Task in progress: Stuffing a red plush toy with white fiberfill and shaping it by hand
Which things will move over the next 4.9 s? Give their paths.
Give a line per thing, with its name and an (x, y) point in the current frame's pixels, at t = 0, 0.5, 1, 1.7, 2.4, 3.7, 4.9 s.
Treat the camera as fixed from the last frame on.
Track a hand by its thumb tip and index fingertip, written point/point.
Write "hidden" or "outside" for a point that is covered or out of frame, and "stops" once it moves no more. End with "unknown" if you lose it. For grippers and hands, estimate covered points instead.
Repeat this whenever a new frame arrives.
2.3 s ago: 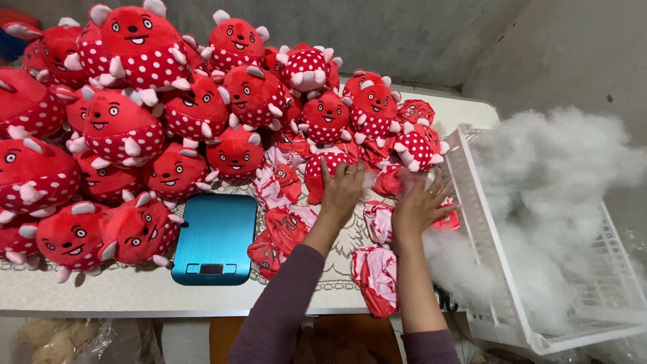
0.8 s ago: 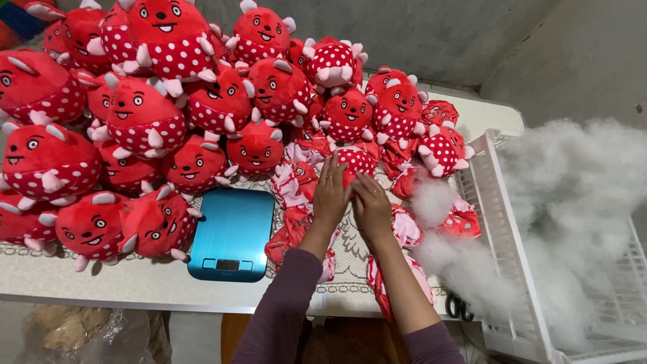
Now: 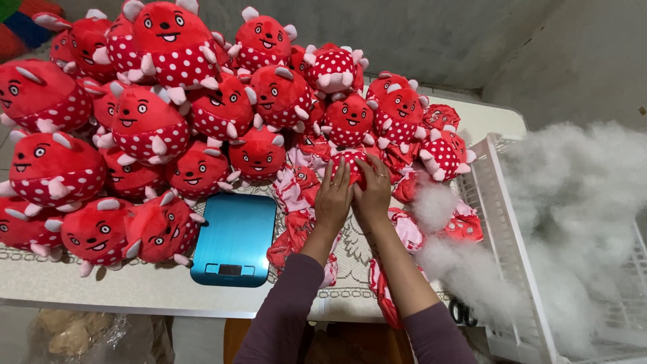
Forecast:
left hand: (352, 184)/(349, 164) (353, 185)/(354, 167) (354, 184)/(352, 165) (348, 200)/(356, 162) (344, 188)/(348, 164) stops
right hand: (356, 179)/(357, 160) (354, 166)/(350, 153) (357, 182)/(352, 152) (362, 186)/(356, 148) (345, 162)/(340, 150) (353, 187)/(353, 149) (355, 194)/(363, 164)

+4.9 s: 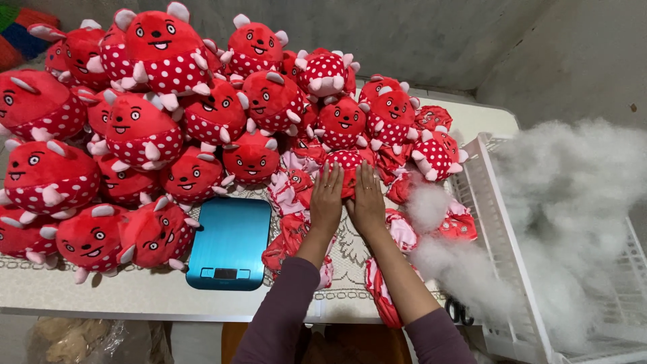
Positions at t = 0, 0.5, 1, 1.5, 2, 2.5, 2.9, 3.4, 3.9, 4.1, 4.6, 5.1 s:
small white fiberfill clump: (428, 206) (428, 206) (428, 206) (428, 206) (428, 206) (428, 196) (414, 206) (413, 204) (413, 205) (414, 206) (416, 204) (410, 204)
left hand: (339, 187)/(344, 167) (342, 190)/(347, 169) (345, 189)/(349, 176) (349, 196)/(352, 169) (351, 195)/(354, 167) (377, 194)/(386, 170) (406, 199)/(410, 191) (402, 199)/(409, 186) (399, 199)/(401, 193) (410, 197)/(419, 184) (401, 197)/(400, 195) (407, 194)/(408, 188)
right hand: (349, 196)/(356, 165) (353, 189)/(355, 185) (356, 196)/(356, 165) (356, 197)/(354, 181) (352, 199)/(355, 191) (416, 211)/(434, 182) (409, 214)/(414, 196) (410, 199)/(410, 190) (425, 201)/(422, 194) (416, 200)/(417, 195) (431, 197)/(431, 197) (412, 196)/(413, 182)

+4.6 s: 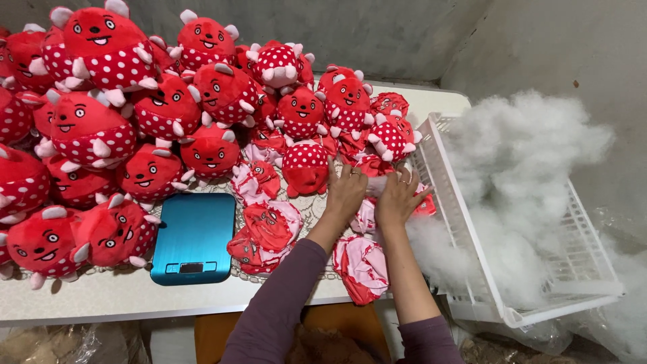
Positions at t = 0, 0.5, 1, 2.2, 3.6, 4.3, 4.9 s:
small white fiberfill clump: (377, 186) (371, 186) (389, 189) stops
left hand: (362, 181)/(362, 179) (367, 177)/(368, 171) (356, 172)/(342, 169) (297, 184)/(295, 153) (306, 175)/(303, 156) (307, 177)/(306, 159) (306, 183)/(303, 155)
right hand: (390, 178)/(391, 179) (372, 178)/(372, 165) (369, 190)/(372, 180) (297, 185)/(297, 173) (308, 188)/(303, 186) (311, 158)/(303, 147) (317, 172)/(304, 143)

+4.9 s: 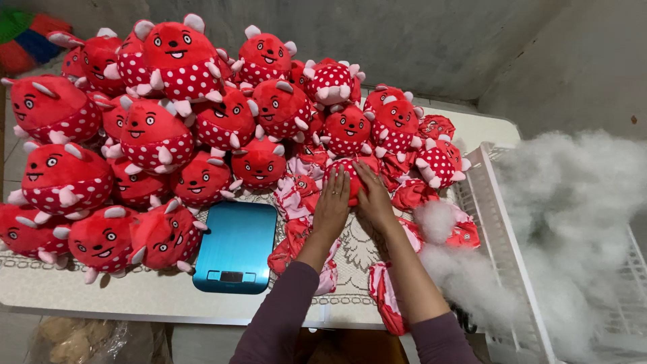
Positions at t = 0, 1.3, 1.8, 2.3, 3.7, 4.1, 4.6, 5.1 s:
small white fiberfill clump: (436, 220) (436, 220) (436, 220) (436, 220) (419, 211) (406, 208) (440, 223) (437, 222)
left hand: (348, 200)/(349, 173) (341, 194)/(350, 176) (344, 199)/(351, 174) (350, 195)/(352, 186) (395, 206)/(396, 201) (402, 209)/(405, 200) (384, 207)/(388, 177) (353, 201)/(359, 172)
right hand: (361, 191)/(352, 161) (347, 184)/(340, 153) (348, 185)/(347, 154) (361, 203)/(358, 187) (427, 220)/(440, 197) (412, 216)/(413, 184) (396, 203)/(404, 184) (374, 190)/(369, 177)

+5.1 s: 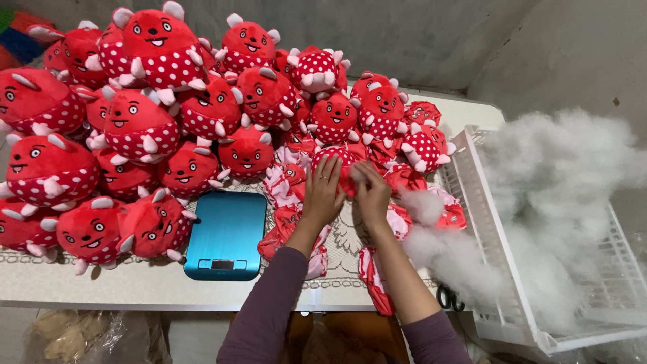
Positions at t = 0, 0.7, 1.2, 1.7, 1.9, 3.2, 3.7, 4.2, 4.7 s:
left hand: (339, 188)/(343, 159) (337, 178)/(337, 163) (336, 178)/(338, 165) (329, 184)/(334, 160) (328, 183)/(335, 161) (325, 183)/(329, 161) (328, 185)/(333, 160) (330, 190)/(334, 160) (352, 185)/(349, 156)
right hand: (359, 177)/(354, 163) (340, 180)/(342, 163) (339, 161)/(340, 159) (343, 178)/(337, 152) (342, 163)/(340, 157) (330, 163)/(328, 139) (338, 181)/(330, 141) (333, 165)/(331, 144) (388, 203)/(395, 176)

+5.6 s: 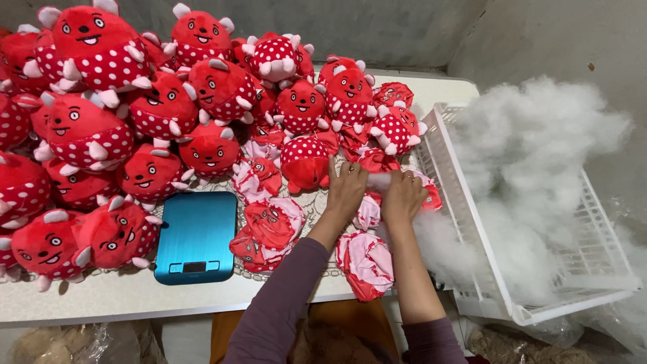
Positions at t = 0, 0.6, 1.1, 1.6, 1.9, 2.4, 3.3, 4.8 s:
small white fiberfill clump: (380, 182) (403, 192) stops
left hand: (363, 180)/(364, 174) (353, 179)/(353, 168) (312, 173)/(305, 145) (300, 170)/(293, 149) (303, 169)/(297, 150) (304, 177)/(300, 149) (296, 175)/(297, 147) (293, 171)/(292, 151)
right hand: (389, 186)/(394, 176) (348, 175)/(353, 151) (312, 170)/(311, 163) (310, 170)/(307, 161) (306, 151)/(293, 139) (310, 170)/(308, 153) (307, 157)/(295, 140) (297, 155)/(297, 132)

